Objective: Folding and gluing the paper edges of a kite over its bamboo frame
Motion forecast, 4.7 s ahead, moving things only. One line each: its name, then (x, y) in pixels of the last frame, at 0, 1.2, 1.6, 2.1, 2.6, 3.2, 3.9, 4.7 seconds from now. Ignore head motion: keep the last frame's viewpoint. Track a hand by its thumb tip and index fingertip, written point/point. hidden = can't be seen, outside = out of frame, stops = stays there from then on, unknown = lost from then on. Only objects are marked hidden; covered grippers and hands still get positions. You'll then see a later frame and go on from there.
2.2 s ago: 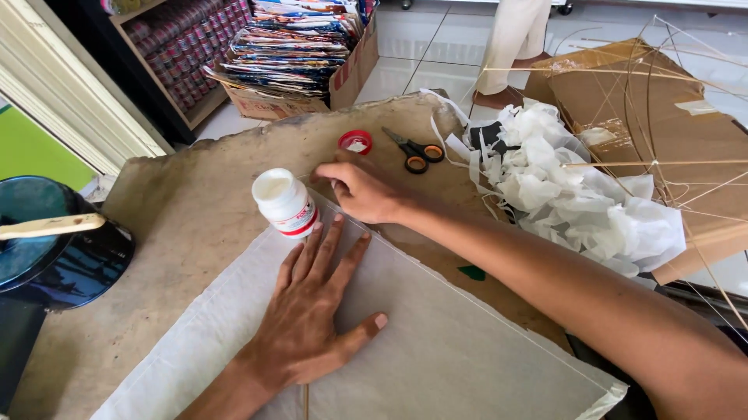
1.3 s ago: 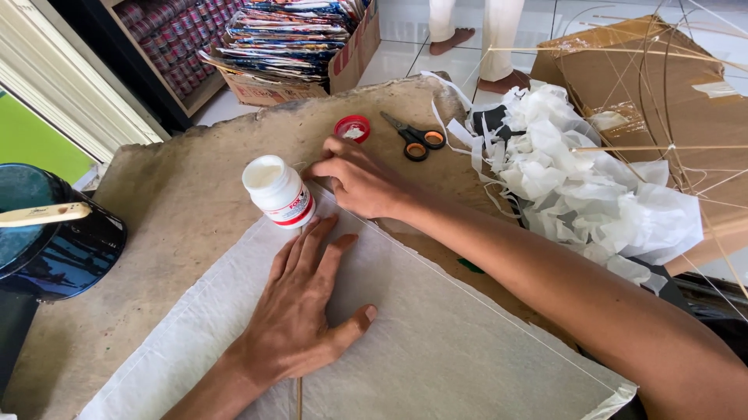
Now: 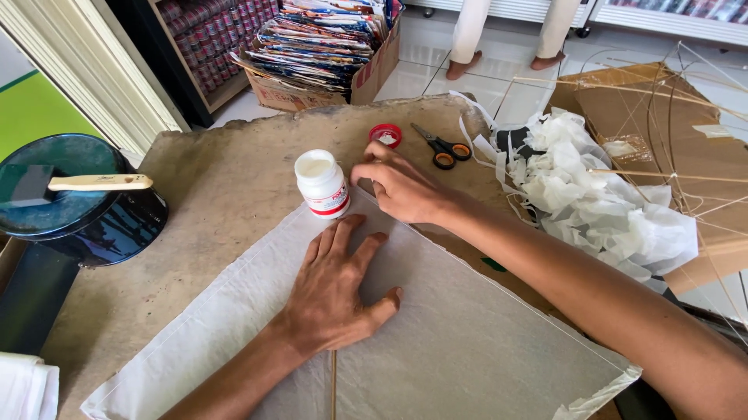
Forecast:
white glue jar with red label: (323, 184) (323, 184) (320, 184) (299, 206) (298, 204) (303, 203) stops
white paper kite with bamboo frame: (356, 344) (353, 343) (345, 353) (331, 361) (326, 366) (326, 366) (326, 366) (338, 359)
left hand: (398, 298)/(383, 239) (344, 249)/(333, 224) (333, 215)/(281, 167) (313, 235)/(260, 195) (309, 238)/(258, 190) (307, 238)/(269, 197) (309, 239)/(264, 194) (361, 291)/(372, 246)
right hand: (381, 182)/(357, 187) (367, 190)/(358, 169) (375, 340)/(343, 256) (361, 354)/(348, 274) (348, 272)/(336, 227) (286, 229)/(290, 200) (299, 233)/(287, 190) (376, 194)/(353, 177)

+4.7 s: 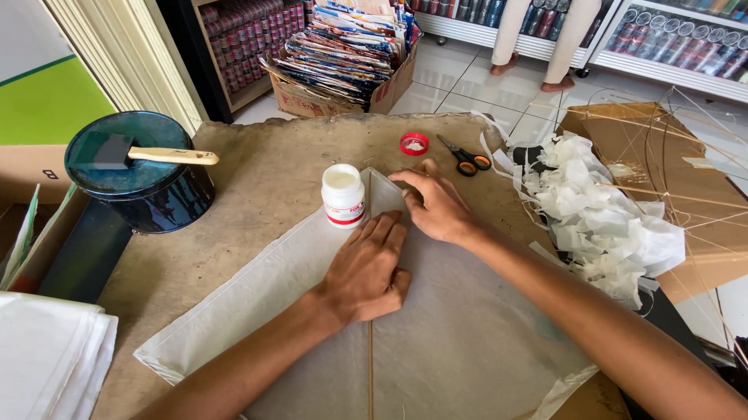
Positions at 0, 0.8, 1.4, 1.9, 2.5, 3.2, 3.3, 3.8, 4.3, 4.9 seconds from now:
left hand: (397, 273)/(406, 236) (409, 276)/(423, 233) stops
right hand: (408, 193)/(389, 176) (405, 186)/(379, 176) (413, 188)/(385, 182) (414, 190)/(383, 184) (419, 189)/(392, 190) (404, 188)/(377, 183) (411, 189)/(384, 190) (428, 199)/(399, 196) (432, 209)/(405, 203) (421, 198)/(395, 194)

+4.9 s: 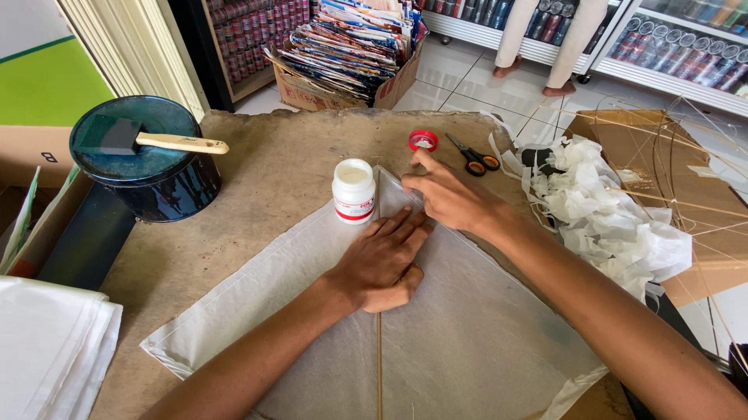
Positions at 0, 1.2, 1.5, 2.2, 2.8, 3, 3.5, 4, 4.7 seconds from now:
left hand: (413, 270)/(430, 234) (414, 271)/(430, 236) (414, 270)/(432, 235) (390, 239)/(377, 235) (361, 218)/(322, 169) (363, 218)/(324, 170) (359, 225)/(333, 178) (405, 263)/(424, 230) (429, 273)/(427, 220)
right hand: (432, 197)/(405, 192) (447, 205)/(415, 197) (446, 205)/(416, 203) (381, 177)/(363, 162) (363, 209)/(358, 187) (359, 209)/(356, 189) (380, 205)/(369, 167) (427, 228)/(426, 185) (441, 241)/(435, 186)

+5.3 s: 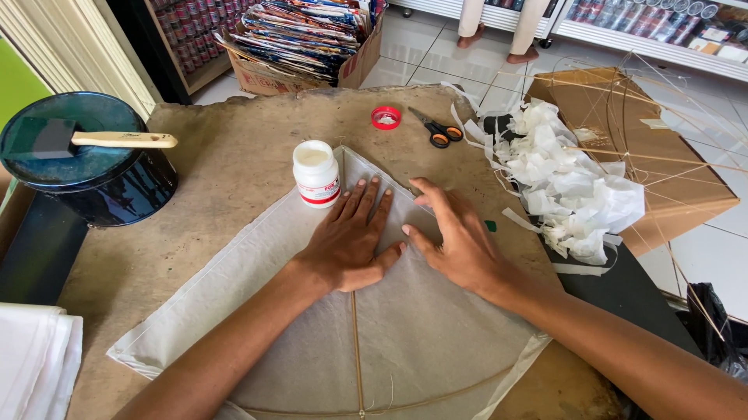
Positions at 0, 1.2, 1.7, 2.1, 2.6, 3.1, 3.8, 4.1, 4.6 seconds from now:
right hand: (411, 228)/(411, 179) (400, 224)/(392, 163) (397, 225)/(390, 174) (399, 227)/(391, 179) (398, 227)/(390, 182) (399, 227)/(392, 186) (399, 226)/(398, 184) (402, 226)/(396, 189) (420, 230)/(409, 193)

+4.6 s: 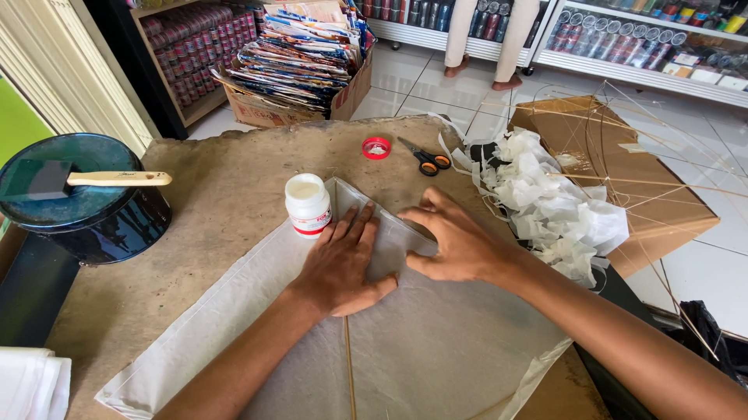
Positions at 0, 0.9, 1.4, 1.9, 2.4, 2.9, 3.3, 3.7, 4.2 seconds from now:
left hand: (401, 279)/(379, 225) (399, 280)/(377, 225) (400, 278)/(378, 224) (399, 281)/(377, 225) (397, 281)/(376, 226) (399, 280)/(377, 225) (397, 280)/(376, 227) (396, 283)/(377, 225) (360, 261)/(346, 255)
right hand: (412, 258)/(401, 220) (420, 267)/(416, 244) (398, 245)/(383, 203) (419, 264)/(410, 243) (426, 261)/(424, 242) (396, 254)/(391, 226) (428, 249)/(429, 239) (416, 199)/(395, 182) (382, 185)/(357, 166)

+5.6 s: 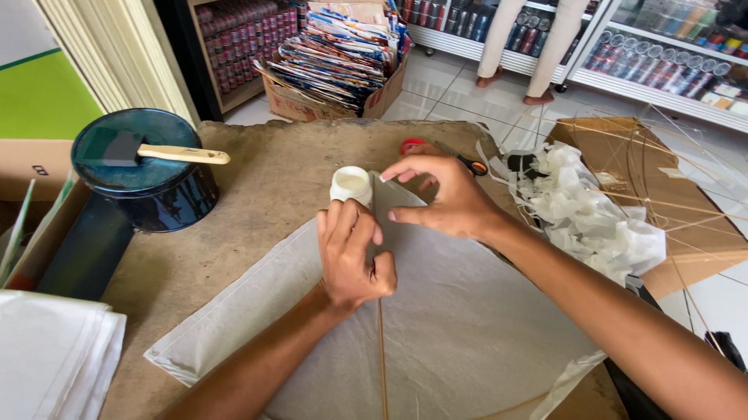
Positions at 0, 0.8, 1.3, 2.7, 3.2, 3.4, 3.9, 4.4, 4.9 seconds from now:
left hand: (375, 254)/(375, 248) (431, 291)/(453, 255) (430, 294)/(450, 253) (453, 306)/(449, 254) (451, 305)/(459, 254) (450, 304)/(459, 256) (452, 303)/(460, 255) (452, 303)/(460, 254) (453, 306)/(453, 249)
right hand: (392, 217)/(384, 177) (485, 283)/(480, 249) (479, 282)/(468, 237) (479, 289)/(481, 234) (477, 290)/(479, 239) (477, 289)/(485, 236) (476, 289)/(480, 238) (470, 285)/(464, 235) (470, 284)/(460, 233)

